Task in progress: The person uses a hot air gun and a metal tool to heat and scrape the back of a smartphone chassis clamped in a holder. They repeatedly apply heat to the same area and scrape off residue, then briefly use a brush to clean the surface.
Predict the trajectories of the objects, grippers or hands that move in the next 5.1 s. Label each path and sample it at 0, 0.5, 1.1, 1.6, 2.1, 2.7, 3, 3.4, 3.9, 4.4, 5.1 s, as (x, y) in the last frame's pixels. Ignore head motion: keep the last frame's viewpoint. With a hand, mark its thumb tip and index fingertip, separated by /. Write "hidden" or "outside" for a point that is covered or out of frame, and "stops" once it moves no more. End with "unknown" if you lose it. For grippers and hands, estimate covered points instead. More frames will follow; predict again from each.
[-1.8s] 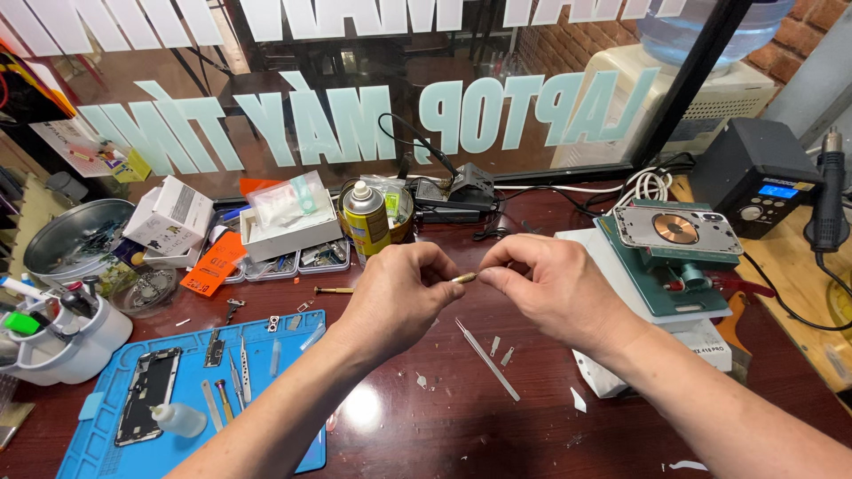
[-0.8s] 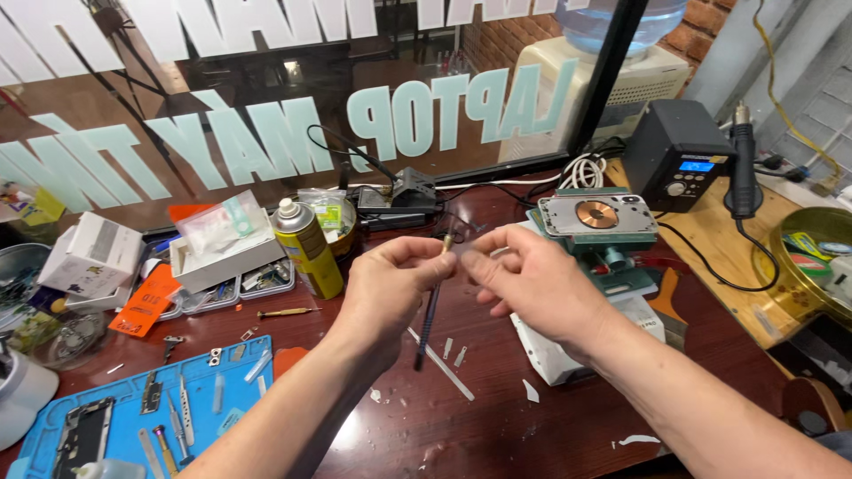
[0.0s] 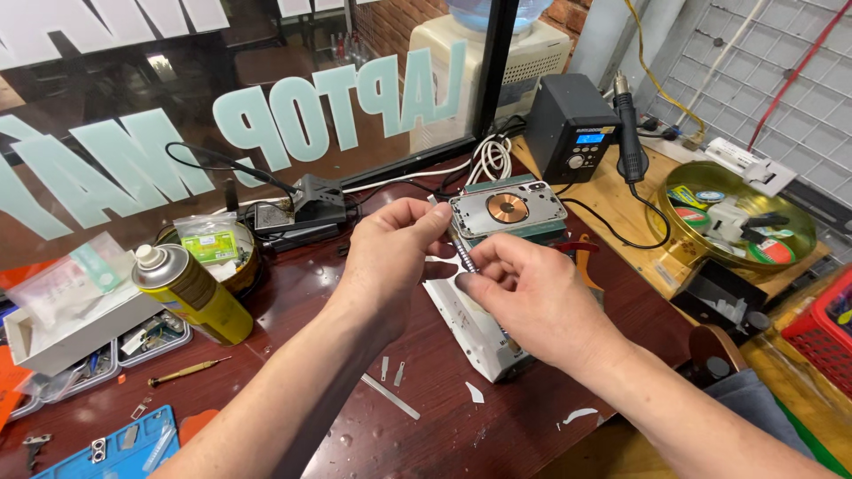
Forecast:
metal craft knife with brass collar: (461, 250) (489, 212) (592, 224) (678, 158) (656, 157) (644, 80) (582, 56) (581, 119) (552, 209) (542, 216) (537, 216)
black hot air gun: (628, 133) (628, 133) (628, 133) (628, 133) (631, 127) (559, 104) (513, 117) (367, 68) (422, 101) (428, 111) (450, 96)
left hand: (447, 208)/(447, 225) (476, 181)/(478, 198) (534, 243)/(487, 165) (539, 244)/(488, 172) (584, 138)/(544, 126) (554, 57)/(537, 46) (514, 151)/(495, 132) (388, 47)/(387, 72) (446, 95)/(450, 108) (455, 111)/(455, 125) (482, 103)/(477, 116)
right hand: (465, 280)/(471, 270) (501, 237)/(498, 246) (577, 239)/(581, 241) (656, 158)/(649, 169) (632, 156)/(637, 162) (622, 122)/(619, 94) (576, 103)/(563, 68) (585, 139)/(569, 137) (555, 221)/(558, 206) (548, 232)/(550, 216) (538, 228)/(538, 217)

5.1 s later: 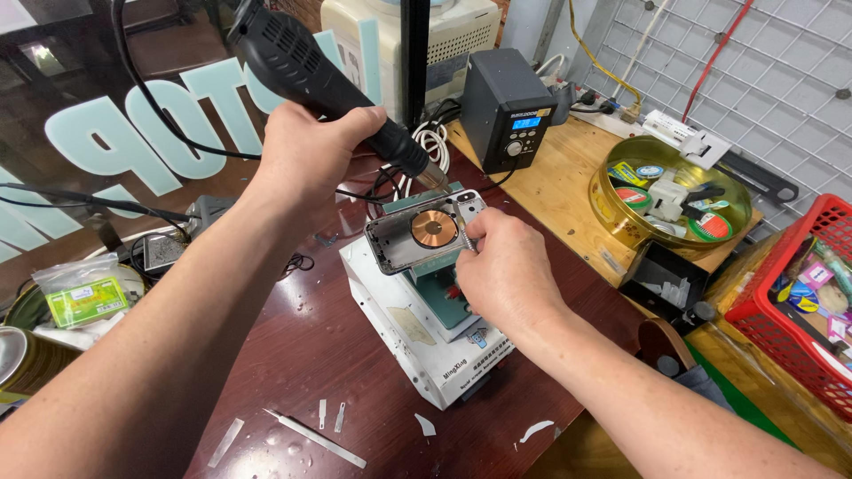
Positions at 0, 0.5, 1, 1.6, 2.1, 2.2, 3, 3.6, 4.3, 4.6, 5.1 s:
black hot air gun: (339, 100) (371, 86) (367, 84) (367, 89) (364, 87) (363, 87) (365, 83) (365, 79) (353, 84) stops
left hand: (378, 109)/(377, 124) (404, 108)/(400, 112) (398, 108)/(394, 109) (397, 110)/(392, 111) (397, 108)/(392, 107) (397, 109)/(392, 108) (396, 106)/(393, 105) (396, 103)/(393, 100) (388, 103)/(388, 105) stops

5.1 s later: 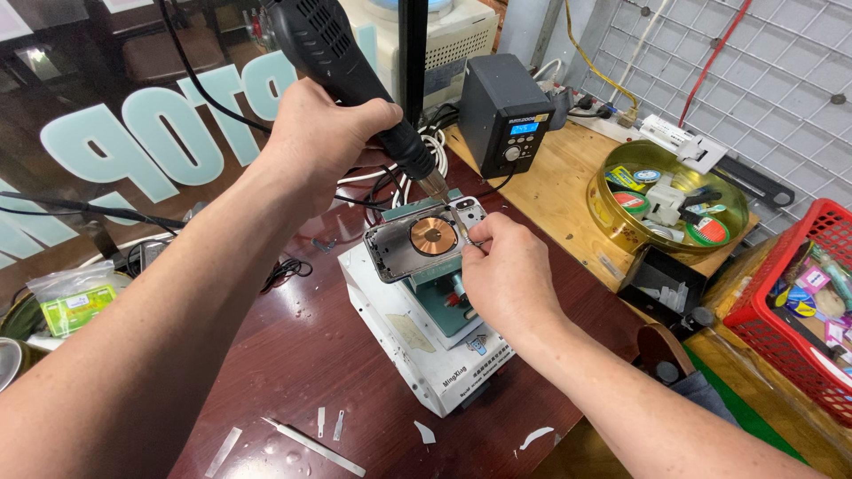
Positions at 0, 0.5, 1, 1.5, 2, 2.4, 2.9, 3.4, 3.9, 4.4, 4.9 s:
metal craft knife with brass collar: (465, 234) (461, 228) (467, 234) (463, 228) (465, 228) (465, 230) (468, 223) (465, 227) (460, 228) (467, 231) (579, 225)
black hot air gun: (363, 90) (355, 91) (352, 86) (358, 90) (360, 88) (364, 89) (363, 89) (362, 91) (363, 94) (362, 88) (284, 96)
left hand: (393, 113)/(390, 112) (385, 112)/(382, 110) (384, 110)/(383, 112) (389, 114)/(387, 116) (393, 112)/(391, 113) (396, 110)/(394, 112) (395, 111)/(393, 113) (394, 109)/(390, 109) (395, 115)/(392, 115) (396, 110)/(394, 111) (315, 106)/(315, 109)
right hand: (466, 249)/(469, 246) (467, 237)/(470, 235) (471, 250)/(475, 246) (470, 242)/(476, 239) (475, 240)/(477, 239) (468, 241)/(474, 242) (475, 238)/(477, 241) (471, 243)/(477, 243) (467, 238)/(470, 235) (471, 244)/(478, 238) (544, 226)/(545, 248)

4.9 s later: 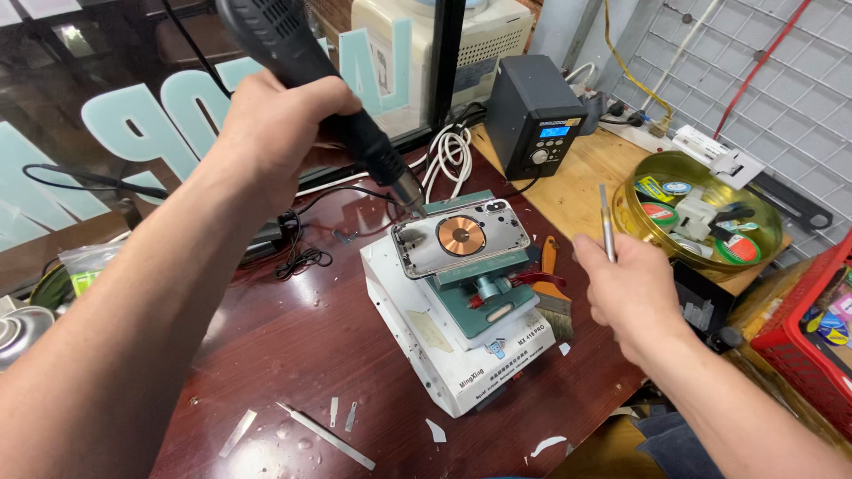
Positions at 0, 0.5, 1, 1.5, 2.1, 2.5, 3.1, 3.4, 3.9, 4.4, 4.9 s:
metal craft knife with brass collar: (608, 237) (591, 237) (529, 235) (523, 234) (529, 231) (527, 233) (519, 231) (549, 208) (524, 228) (524, 225) (563, 258)
black hot air gun: (319, 87) (289, 151) (421, 81) (443, 67) (466, 75) (475, 74) (477, 72) (466, 69) (469, 69) (467, 72) (462, 70)
left hand: (350, 99)/(349, 102) (310, 158)/(315, 165) (454, 94)/(453, 100) (471, 85)/(465, 90) (485, 79)/(481, 82) (493, 77)/(487, 76) (494, 78)/(488, 78) (486, 71)/(481, 75) (489, 76)/(484, 78) (491, 79)/(483, 82) (483, 77)/(479, 79)
right hand: (571, 235)/(570, 257) (580, 253)/(574, 255) (533, 247)/(529, 239) (529, 246)/(525, 244) (533, 238)/(529, 240) (533, 240)/(532, 237) (525, 237)/(526, 237) (547, 221)/(543, 225) (530, 235)/(530, 239) (534, 231)/(533, 231) (543, 231)/(534, 230)

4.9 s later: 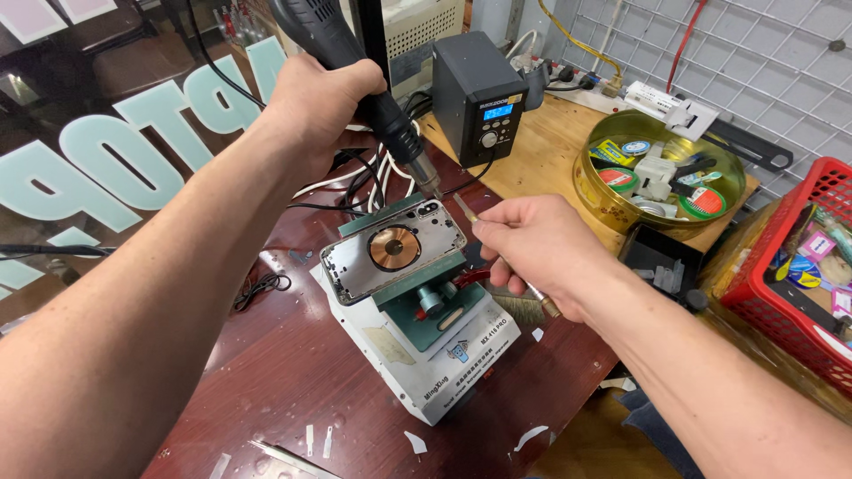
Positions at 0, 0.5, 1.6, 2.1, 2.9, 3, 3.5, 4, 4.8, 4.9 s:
metal craft knife with brass collar: (503, 255) (461, 232) (477, 209) (480, 207) (507, 207) (489, 184) (481, 213) (471, 219) stops
black hot air gun: (358, 77) (357, 77) (357, 80) (351, 79) (337, 76) (336, 76) (328, 71) (331, 76) stops
left hand: (380, 81)/(381, 83) (380, 82)/(379, 86) (381, 88)/(383, 90) (376, 86)/(378, 89) (367, 84)/(369, 86) (367, 82)/(367, 86) (357, 81)/(361, 85) (361, 85)/(366, 87) (355, 88)/(359, 93) (355, 90)/(359, 92)
right hand: (477, 231)/(472, 230) (467, 236)/(457, 237) (483, 210)/(467, 211) (488, 206)/(468, 206) (489, 199)/(465, 202) (480, 180)/(460, 183) (484, 216)/(472, 218) (474, 218)/(467, 223) (480, 228)/(469, 226) (479, 227)/(467, 226)

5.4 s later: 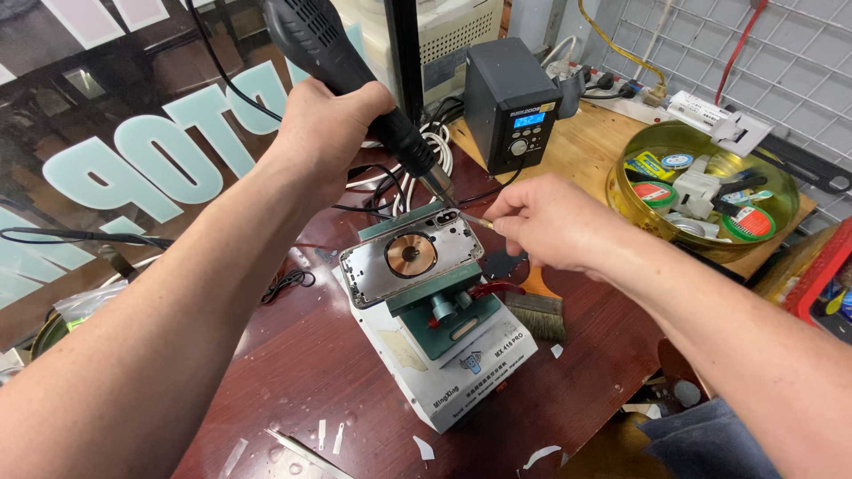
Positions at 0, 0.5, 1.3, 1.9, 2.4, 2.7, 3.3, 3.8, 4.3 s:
metal craft knife with brass collar: (491, 225) (496, 212) (506, 186) (505, 203) (504, 216) (495, 227) (492, 221) (505, 215) (501, 213)
black hot air gun: (359, 88) (358, 93) (361, 101) (342, 108) (324, 115) (325, 116) (324, 110) (327, 101) (338, 105)
left hand: (391, 100)/(397, 104) (388, 103)/(387, 106) (387, 107)/(387, 109) (368, 110)/(360, 113) (356, 116)/(349, 120) (360, 116)/(353, 122) (362, 114)/(354, 117) (363, 111)/(359, 114) (372, 114)/(370, 116)
right hand: (493, 225)/(488, 227) (497, 214)/(492, 216) (501, 186)/(487, 196) (514, 201)/(495, 195) (515, 226)/(499, 218) (506, 237)/(494, 228) (504, 226)/(488, 221) (511, 223)/(495, 213) (511, 219)/(492, 215)

